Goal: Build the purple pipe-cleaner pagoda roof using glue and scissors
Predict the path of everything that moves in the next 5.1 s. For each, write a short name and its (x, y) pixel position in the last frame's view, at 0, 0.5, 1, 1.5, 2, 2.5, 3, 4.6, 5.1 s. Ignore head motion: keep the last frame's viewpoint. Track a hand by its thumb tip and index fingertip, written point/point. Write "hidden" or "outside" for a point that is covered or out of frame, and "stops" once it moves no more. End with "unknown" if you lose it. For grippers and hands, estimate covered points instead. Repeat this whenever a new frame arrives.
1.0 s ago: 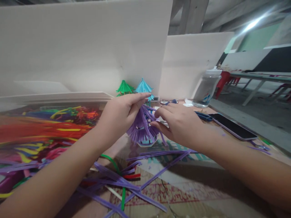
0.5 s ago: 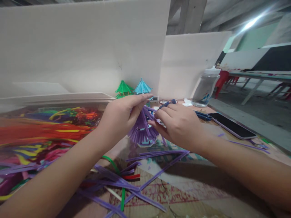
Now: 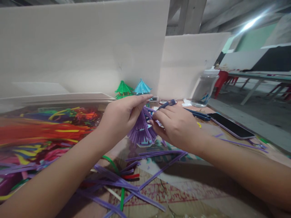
blue hot glue gun: (167, 104) (167, 104) (167, 104) (167, 104) (167, 104) (167, 104) (167, 104) (179, 97) (201, 77)
left hand: (145, 103)/(153, 96) (145, 103)/(153, 96) (145, 105)/(156, 98) (145, 104)/(154, 97) (140, 99)/(148, 92) (142, 103)/(147, 91) (147, 115)/(151, 94) (149, 120)/(153, 108) (141, 108)/(144, 88)
right hand: (153, 120)/(157, 122) (153, 119)/(156, 121) (154, 119)/(156, 123) (153, 121)/(156, 125) (151, 121)/(156, 126) (150, 130)/(156, 132) (152, 129)/(161, 133) (175, 103)/(175, 104) (184, 93)/(183, 91)

